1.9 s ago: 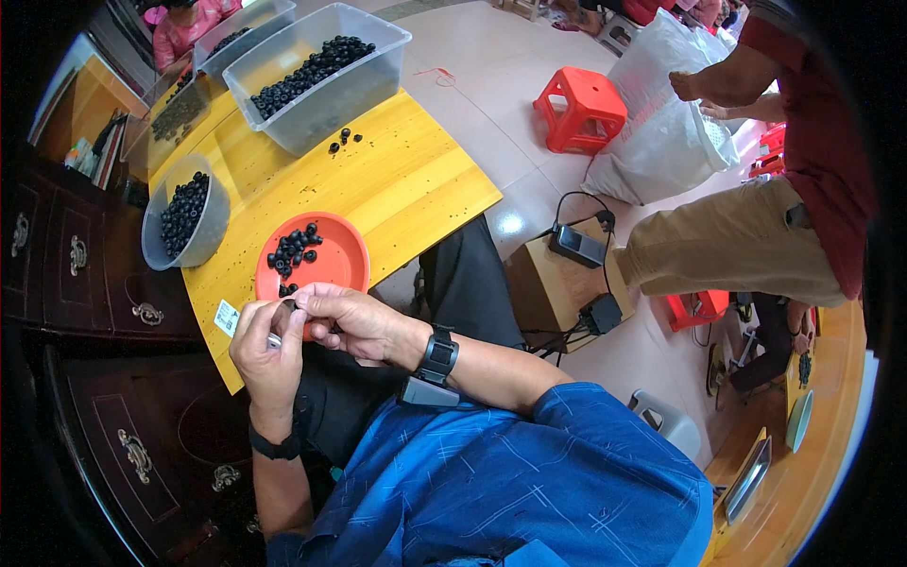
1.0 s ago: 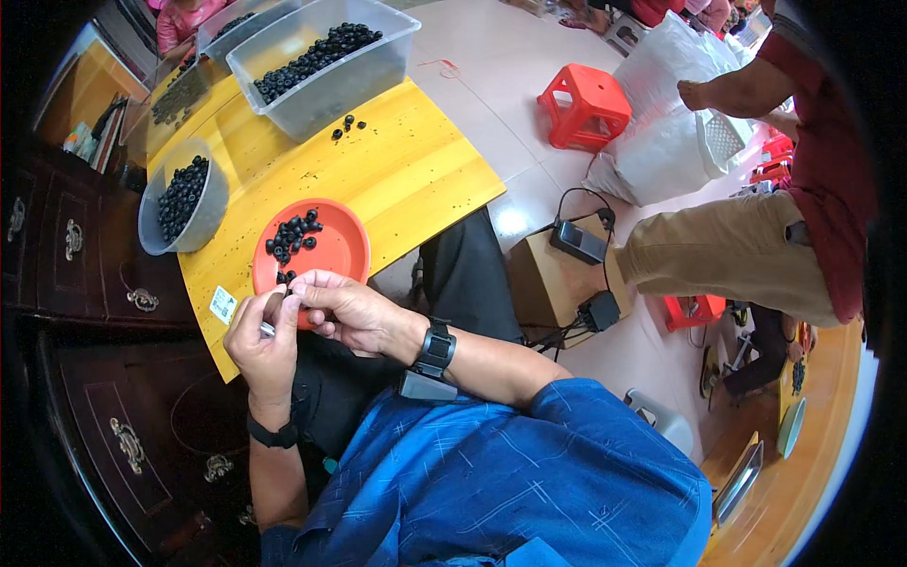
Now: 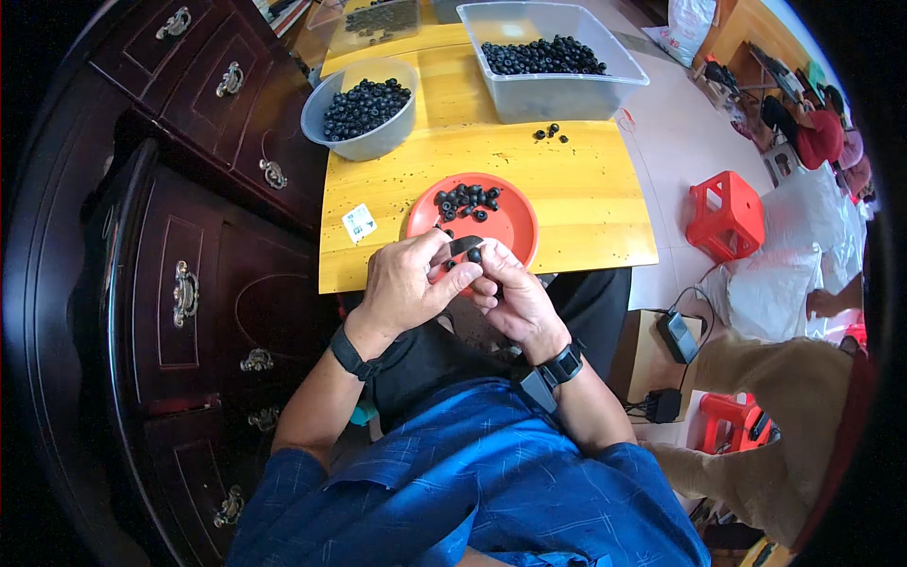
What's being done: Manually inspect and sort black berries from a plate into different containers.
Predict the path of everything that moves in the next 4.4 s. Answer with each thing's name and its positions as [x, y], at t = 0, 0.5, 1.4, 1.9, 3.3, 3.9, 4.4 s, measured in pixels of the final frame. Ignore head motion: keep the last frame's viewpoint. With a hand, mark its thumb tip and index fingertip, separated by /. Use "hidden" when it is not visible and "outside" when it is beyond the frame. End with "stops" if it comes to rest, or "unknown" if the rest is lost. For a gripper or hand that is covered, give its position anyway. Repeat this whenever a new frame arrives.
small metal knife: [459, 247] [467, 254] [394, 144] [489, 281] [433, 253] [462, 259] [460, 254]
black berry: hidden hidden [490, 297] hidden [470, 269] [480, 265] [474, 270]
left hand: [477, 268]/[441, 266] [482, 271]/[449, 266] [407, 169]/[389, 158] [490, 295]/[486, 278] [458, 262]/[466, 252] [466, 272]/[449, 273] [469, 272]/[460, 271]
right hand: [492, 249]/[480, 253] [487, 251]/[483, 260] [490, 250]/[468, 252] [502, 235]/[466, 236] [486, 257]/[465, 258] [493, 253]/[482, 255] [489, 257]/[479, 264]

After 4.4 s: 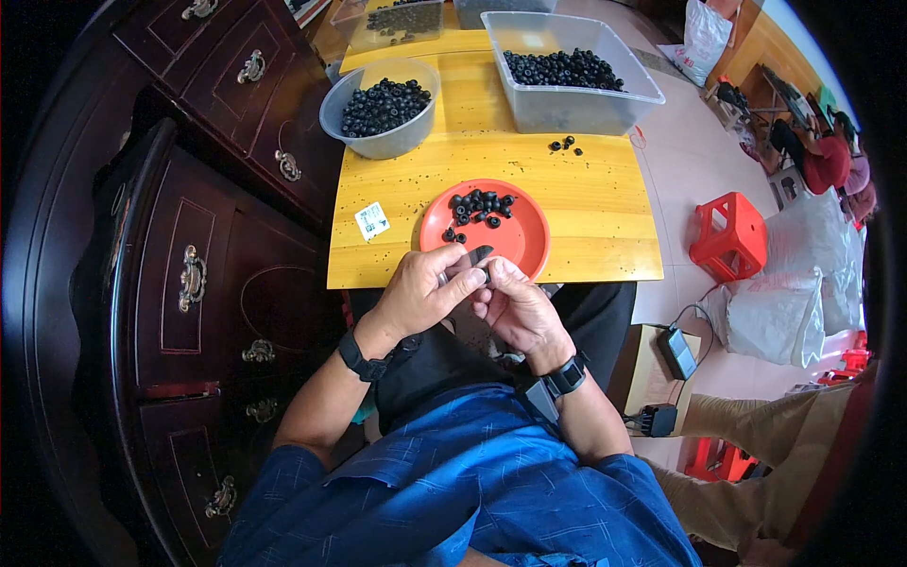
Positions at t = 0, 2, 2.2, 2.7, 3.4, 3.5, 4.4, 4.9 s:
small metal knife: [472, 258] [463, 260] [456, 211] [405, 192] [426, 226] [425, 228] [422, 235] [417, 237]
left hand: [480, 276]/[471, 274] [475, 278]/[478, 267] [452, 229]/[443, 229] [417, 208]/[404, 194] [433, 243]/[418, 252] [433, 243]/[418, 253] [430, 249]/[413, 259] [427, 253]/[413, 258]
right hand: [500, 262]/[490, 269] [490, 262]/[480, 267] [484, 258]/[474, 257] [442, 275]/[447, 238] [439, 296]/[446, 270] [443, 299]/[453, 279] [478, 232]/[478, 246] [512, 225]/[494, 220]

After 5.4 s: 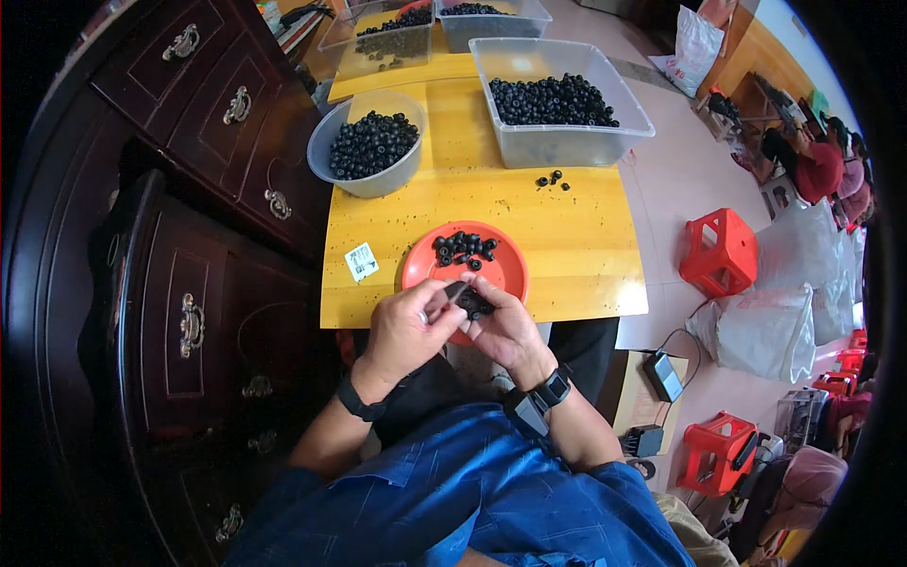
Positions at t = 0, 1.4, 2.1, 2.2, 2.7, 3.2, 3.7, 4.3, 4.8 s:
small metal knife: [449, 293] [426, 311] [424, 302] [424, 306] [425, 315] [475, 327] [448, 326] [436, 333] [420, 335]
handful of black berries: [475, 305] [481, 323] [550, 268] [557, 262] [588, 235] [487, 339] [477, 345] [477, 351] [462, 350]
black berry: hidden [462, 297] [538, 232] [548, 220] [553, 187] stops
left hand: [455, 310]/[451, 289] [457, 305]/[453, 296] [444, 305]/[438, 304] [442, 309]/[434, 309] [436, 322]/[429, 319] [472, 337]/[475, 313] [462, 335]/[457, 315] [451, 338]/[455, 322] [442, 333]/[439, 326]
right hand: [482, 279]/[465, 276] [475, 286]/[463, 291] [545, 221]/[535, 232] [549, 208]/[547, 218] [588, 210]/[576, 211] [494, 309]/[467, 301] [475, 315]/[457, 312] [467, 324]/[447, 323] [457, 315]/[442, 324]

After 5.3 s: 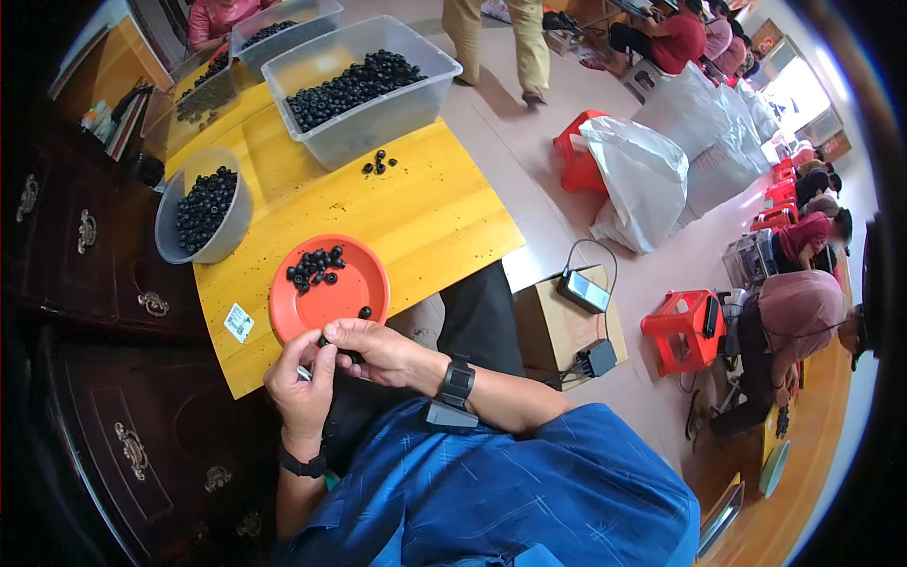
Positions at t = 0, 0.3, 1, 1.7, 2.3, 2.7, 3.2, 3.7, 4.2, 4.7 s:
small metal knife: [306, 363] [305, 365] [308, 330] [324, 328] [313, 325] [307, 322] [269, 275] [329, 308] [331, 318] [329, 318]
handful of black berries: [351, 356] [353, 357] [362, 337] [363, 343] [363, 340] [363, 340] [354, 333] [355, 319] [356, 327] [357, 335]
black berry: [323, 342] [323, 345] [335, 321] [336, 330] [337, 323] hidden hidden hidden hidden hidden
left hand: [325, 345]/[320, 340] [325, 348]/[317, 342] [316, 342]/[308, 341] [347, 339]/[320, 341] [333, 335]/[314, 342] [330, 327]/[332, 329] [279, 284]/[266, 283] [342, 324]/[330, 300] [343, 329]/[328, 307] [334, 325]/[327, 317]
right hand: [329, 325]/[326, 342] [330, 330]/[326, 344] [345, 307]/[339, 318] [341, 315]/[338, 322] [341, 310]/[339, 320] [342, 314]/[341, 321] [344, 304]/[334, 314] [351, 290]/[333, 300] [342, 304]/[325, 309] [345, 308]/[332, 316]

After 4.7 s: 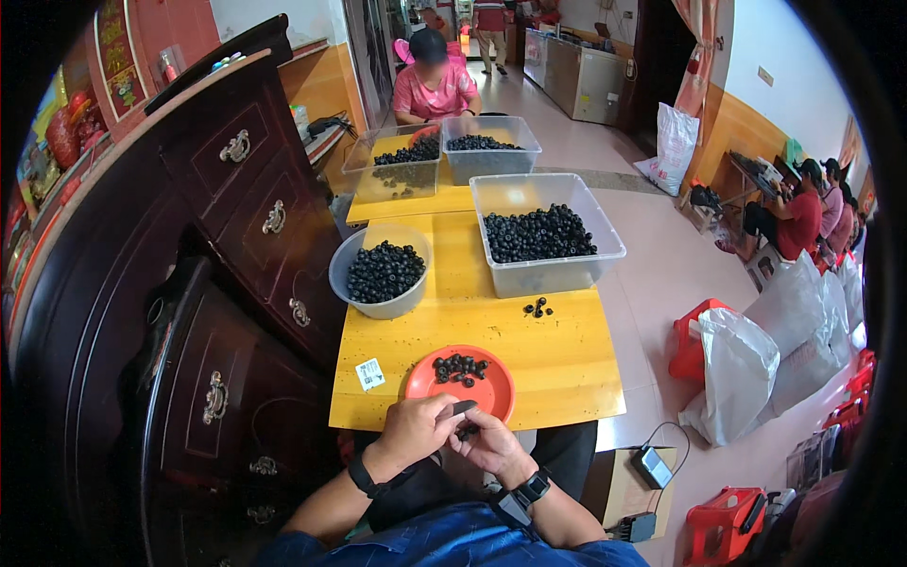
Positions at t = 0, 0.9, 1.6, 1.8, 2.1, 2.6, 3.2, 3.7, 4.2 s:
small metal knife: [459, 408] [432, 397] [396, 420] [404, 420] [413, 405] [450, 404] [443, 406] [431, 399] [437, 395]
handful of black berries: [468, 431] [465, 437] [448, 451] [454, 455] [473, 443] [475, 431] [465, 434] [453, 428] [460, 424]
black berry: hidden hidden hidden hidden [453, 417] [460, 411] [448, 413] [437, 407] [444, 402]
left hand: [460, 415]/[457, 407] [454, 412]/[456, 408] [424, 424]/[430, 416] [428, 427]/[433, 419] [436, 418]/[434, 406] [463, 423]/[437, 412] [451, 422]/[430, 411] [439, 413]/[416, 404] [446, 410]/[424, 401]
right hand: [469, 407]/[456, 407] [465, 403]/[443, 407] [441, 414]/[429, 425] [444, 417]/[439, 428] [465, 412]/[462, 416] [470, 402]/[465, 406] [460, 403]/[457, 408] [449, 397]/[443, 401] [456, 396]/[453, 396]

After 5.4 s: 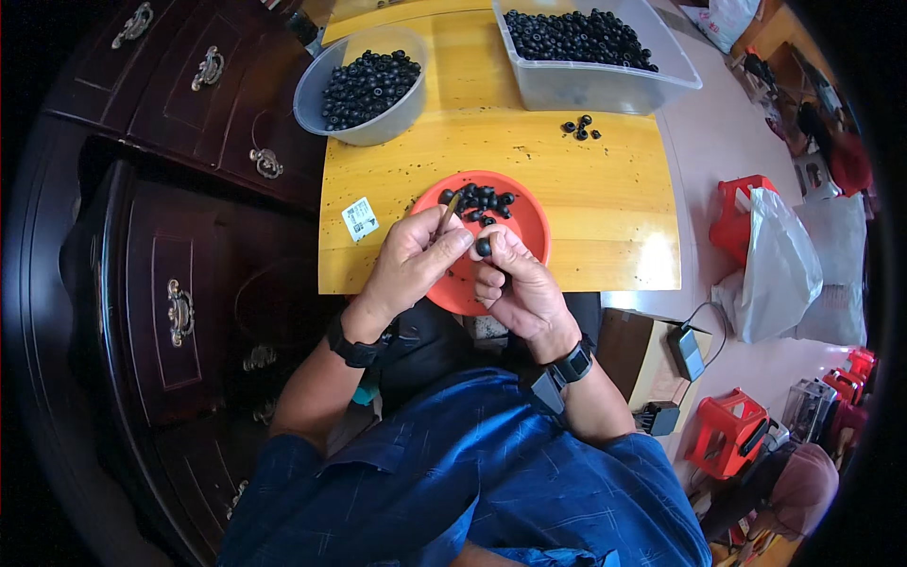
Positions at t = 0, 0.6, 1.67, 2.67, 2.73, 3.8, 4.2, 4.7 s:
small metal knife: [448, 214] [460, 232] [475, 267] [466, 264] [465, 263] [441, 231] [454, 255] [462, 254]
black berry: hidden hidden hidden hidden hidden [483, 239] [475, 259] [473, 263]
left hand: [470, 235]/[458, 247] [472, 241]/[460, 237] [475, 277]/[466, 256] [478, 278]/[484, 251] [476, 278]/[480, 250] [449, 258]/[434, 252] [465, 274]/[439, 271] [485, 282]/[450, 263]
right hand: [503, 235]/[491, 239] [484, 227]/[480, 232] [479, 240]/[459, 233] [489, 249]/[473, 259] [486, 249]/[470, 260] [497, 239]/[482, 233] [494, 245]/[481, 253] [488, 246]/[475, 253]

